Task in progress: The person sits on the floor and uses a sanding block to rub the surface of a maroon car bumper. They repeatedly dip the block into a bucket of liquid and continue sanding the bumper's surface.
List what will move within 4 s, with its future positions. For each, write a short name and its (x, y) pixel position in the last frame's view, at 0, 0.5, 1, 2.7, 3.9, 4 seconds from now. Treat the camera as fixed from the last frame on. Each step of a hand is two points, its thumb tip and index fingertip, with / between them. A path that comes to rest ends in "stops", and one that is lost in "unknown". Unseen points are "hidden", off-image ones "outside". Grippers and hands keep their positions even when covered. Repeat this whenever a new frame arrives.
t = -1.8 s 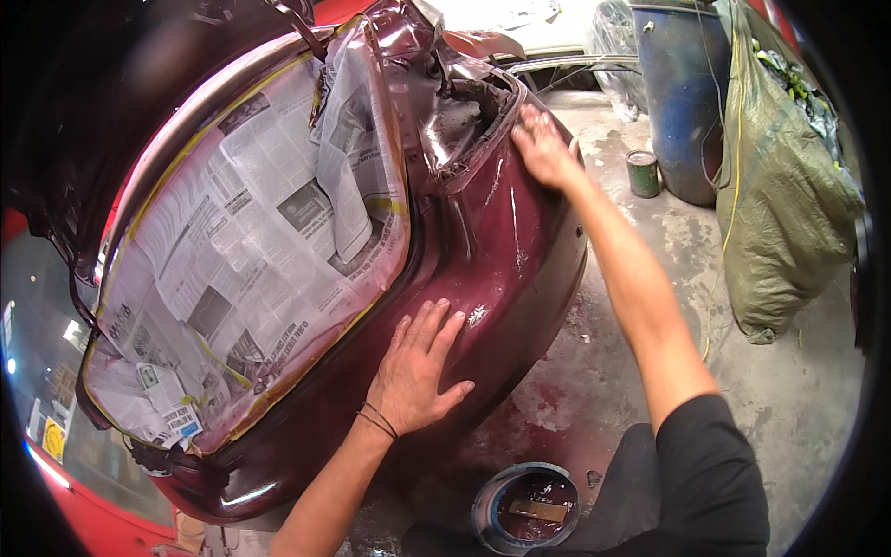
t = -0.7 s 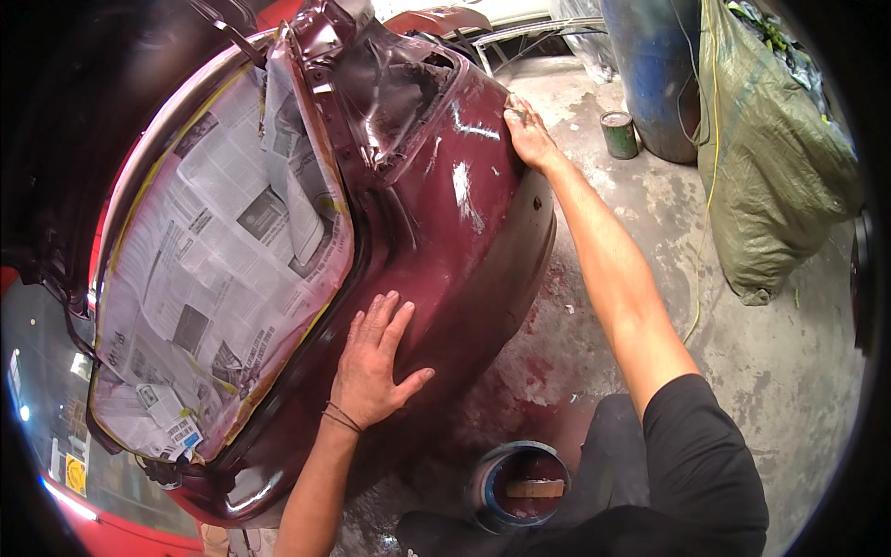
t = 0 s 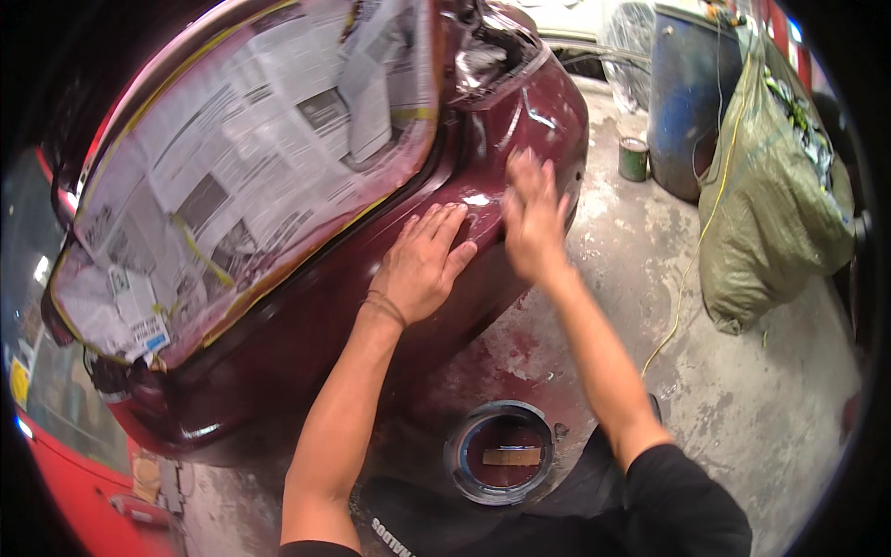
dark gray sandpaper-wrapped sanding block: hidden hidden (456, 226) hidden (522, 259) (522, 260)
left hand: (473, 253)/(460, 209) (264, 380)/(250, 343) (262, 380)/(250, 344) (506, 228)/(479, 190) (448, 292)/(438, 211) (448, 293)/(437, 212)
right hand: (504, 197)/(517, 158) (399, 305)/(389, 276) (458, 256)/(452, 228) (580, 163)/(584, 152) (523, 245)/(536, 227) (519, 251)/(532, 232)

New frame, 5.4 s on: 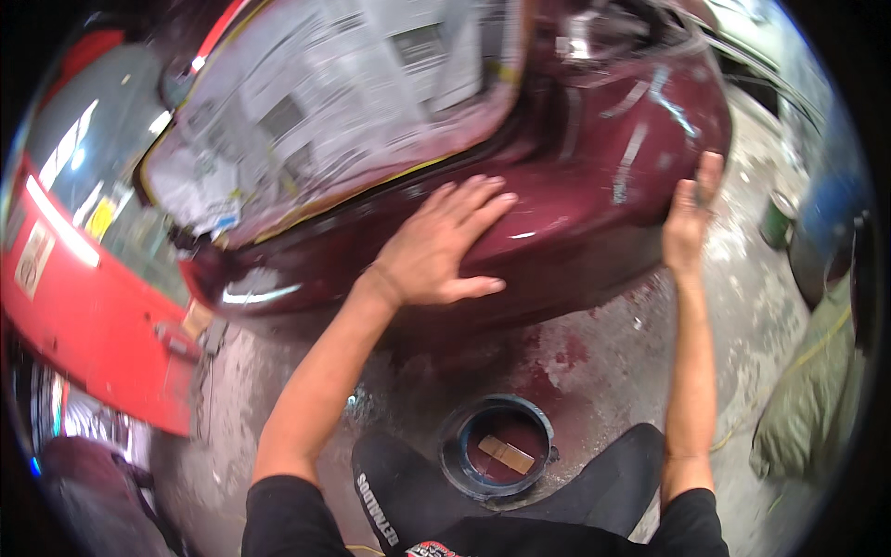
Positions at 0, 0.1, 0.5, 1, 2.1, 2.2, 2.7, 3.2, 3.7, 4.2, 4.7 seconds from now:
dark gray sandpaper-wrapped sanding block: (699, 195) (675, 195) (553, 202) (301, 283) (610, 205) (625, 171) (677, 91) (690, 78) hidden hidden hidden
left hand: (496, 287)/(508, 197) (503, 285)/(512, 195) (459, 257)/(464, 206) (264, 278)/(261, 255) (416, 256)/(406, 213) (417, 257)/(407, 214) (423, 273)/(408, 218) (434, 295)/(425, 210) (425, 300)/(419, 212) stops
right hand: (692, 166)/(712, 138) (708, 139)/(718, 114) (556, 219)/(546, 181) (301, 318)/(298, 285) (598, 211)/(603, 163) (609, 175)/(623, 130) (651, 95)/(670, 67) (672, 77)/(686, 55) (685, 64)/(699, 50) (671, 118)/(683, 90) (645, 159)/(664, 128)

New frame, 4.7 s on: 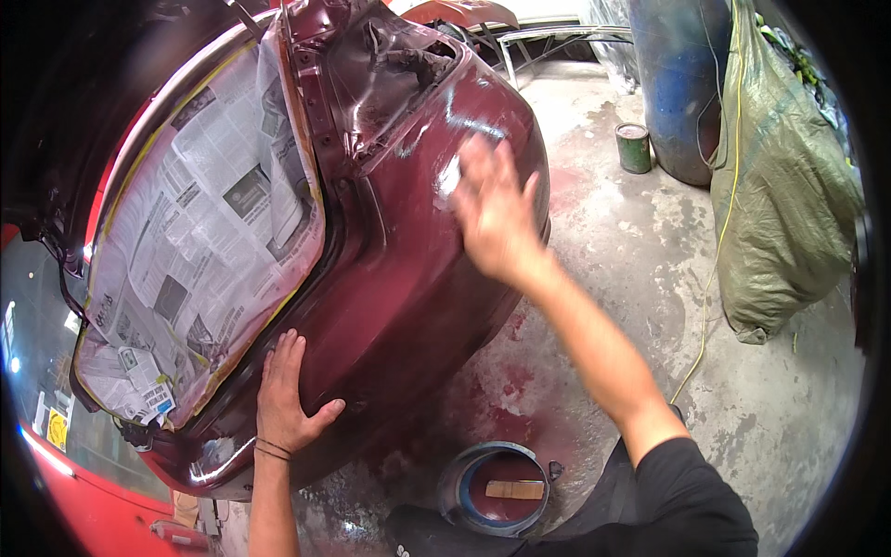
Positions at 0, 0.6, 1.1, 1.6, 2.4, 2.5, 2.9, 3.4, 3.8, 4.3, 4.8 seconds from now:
dark gray sandpaper-wrapped sanding block: hidden (463, 211) (448, 274) (475, 286) (503, 255) (493, 240) (502, 271) (524, 239) (512, 300) (499, 317) (416, 373)
left hand: (341, 403)/(299, 338) (345, 400)/(301, 335) (345, 398)/(302, 335) (366, 378)/(327, 305) (360, 383)/(324, 306) (359, 383)/(323, 306) (359, 384)/(321, 306) (356, 389)/(321, 306) (359, 389)/(322, 307) (367, 379)/(329, 301) (363, 367)/(331, 308)
right hand: (461, 191)/(467, 153) (459, 226)/(463, 179) (442, 296)/(450, 245) (458, 284)/(480, 237) (489, 259)/(502, 218) (482, 256)/(492, 213) (491, 280)/(509, 243) (511, 247)/(530, 224) (503, 288)/(529, 265) (492, 312)/(516, 289) (405, 374)/(436, 337)

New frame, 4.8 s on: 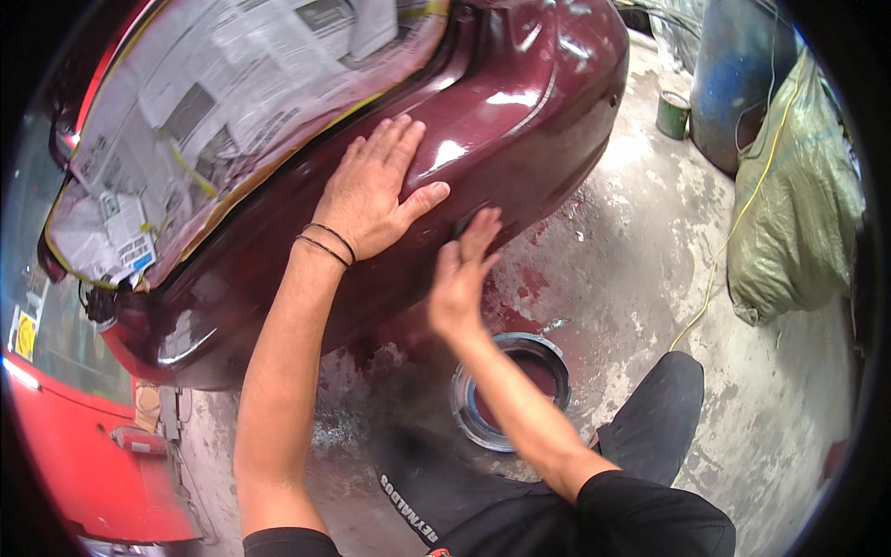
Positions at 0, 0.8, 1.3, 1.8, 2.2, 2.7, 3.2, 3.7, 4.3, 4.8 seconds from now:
dark gray sandpaper-wrapped sanding block: (472, 230) (488, 114) (516, 309) (520, 388) (498, 352) (497, 250) (489, 165) (469, 174) (486, 158) (477, 149)
left hand: (434, 198)/(410, 127) (195, 326)/(187, 306) (189, 327)/(183, 307) (224, 349)/(205, 329) (410, 366)/(460, 335) (501, 264)/(511, 226) (494, 197)/(521, 160) (473, 200)/(507, 148) (484, 181)/(516, 128) (484, 180)/(507, 129)
right hand: (463, 227)/(500, 196) (469, 143)/(462, 107) (457, 393)/(441, 375) (509, 392)/(517, 386) (496, 334)/(488, 348) (527, 264)/(513, 281) (506, 310)/(500, 306) (520, 308)/(518, 295) (502, 335)/(496, 319) (503, 333)/(495, 317)

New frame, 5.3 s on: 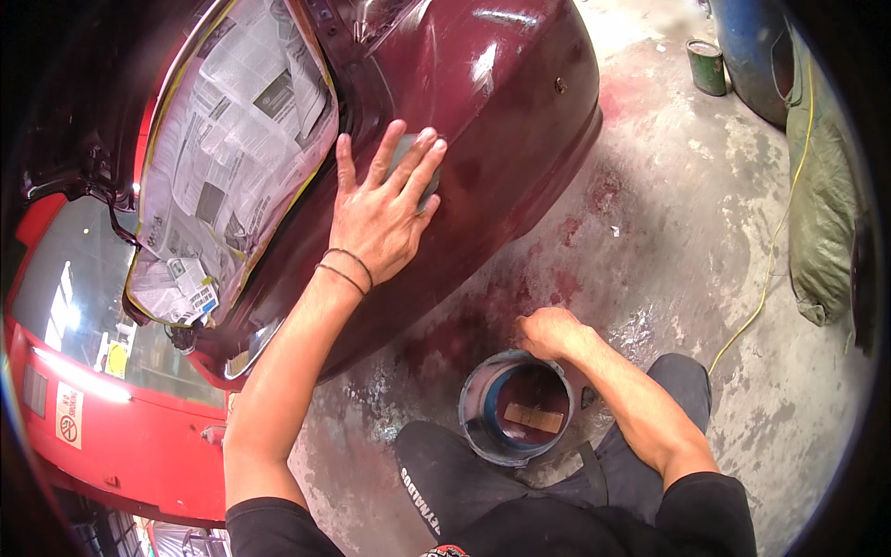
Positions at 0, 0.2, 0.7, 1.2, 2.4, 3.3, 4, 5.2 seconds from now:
dark gray sandpaper-wrapped sanding block: (415, 167) (471, 78) (427, 179) hidden (439, 48) (432, 62) (370, 221) (306, 310)
left hand: (437, 187)/(444, 136) (491, 109)/(490, 65) (440, 188)/(431, 130) (553, 413)/(563, 388) (469, 63)/(437, 25) (448, 87)/(430, 44) (384, 252)/(366, 204) (326, 312)/(290, 307)
right hand: (522, 346)/(524, 330) (515, 349)/(516, 332) (523, 350)/(531, 331) (559, 334)/(568, 307) (543, 330)/(545, 312) (518, 340)/(523, 328) (528, 337)/(533, 327) (342, 287)/(319, 280)

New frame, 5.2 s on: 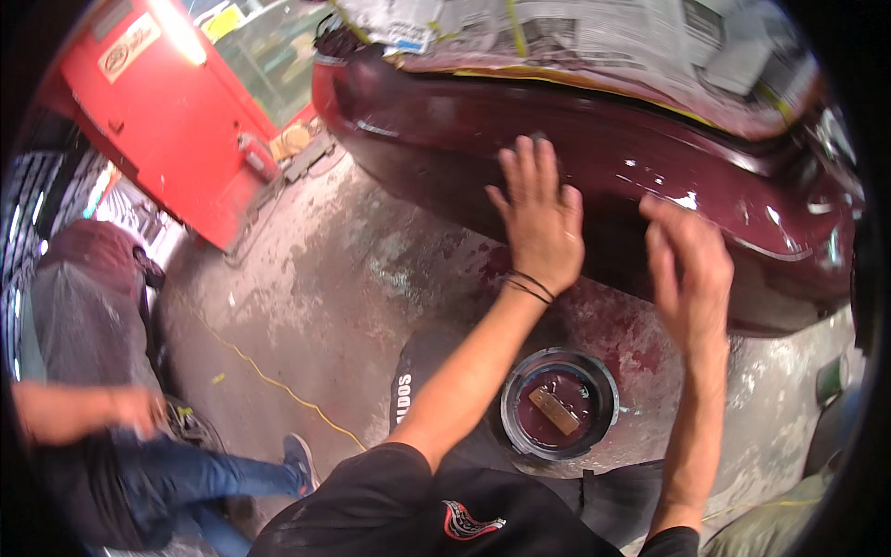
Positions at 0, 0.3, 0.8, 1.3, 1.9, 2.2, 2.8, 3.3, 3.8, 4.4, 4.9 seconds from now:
dark gray sandpaper-wrapped sanding block: (544, 168) (429, 135) (370, 150) (375, 163) (379, 177) (473, 222) (458, 204) (476, 206) (526, 221) (457, 179) (446, 168)
left hand: (560, 193)/(533, 147) (458, 125)/(426, 119) (367, 139)/(360, 134) (346, 146)/(350, 142) (374, 169)/(379, 166) (476, 215)/(451, 209) (460, 196)/(438, 190) (479, 202)/(451, 191) (530, 215)/(497, 200) (480, 179)/(447, 170) (470, 166)/(435, 160)
right hand: (653, 232)/(649, 203) (627, 152)/(629, 130) (655, 158)/(655, 134) (679, 165)/(674, 141) (682, 167)/(679, 143) (674, 164)/(670, 140) (644, 160)/(641, 135) (630, 158)/(632, 134) stops

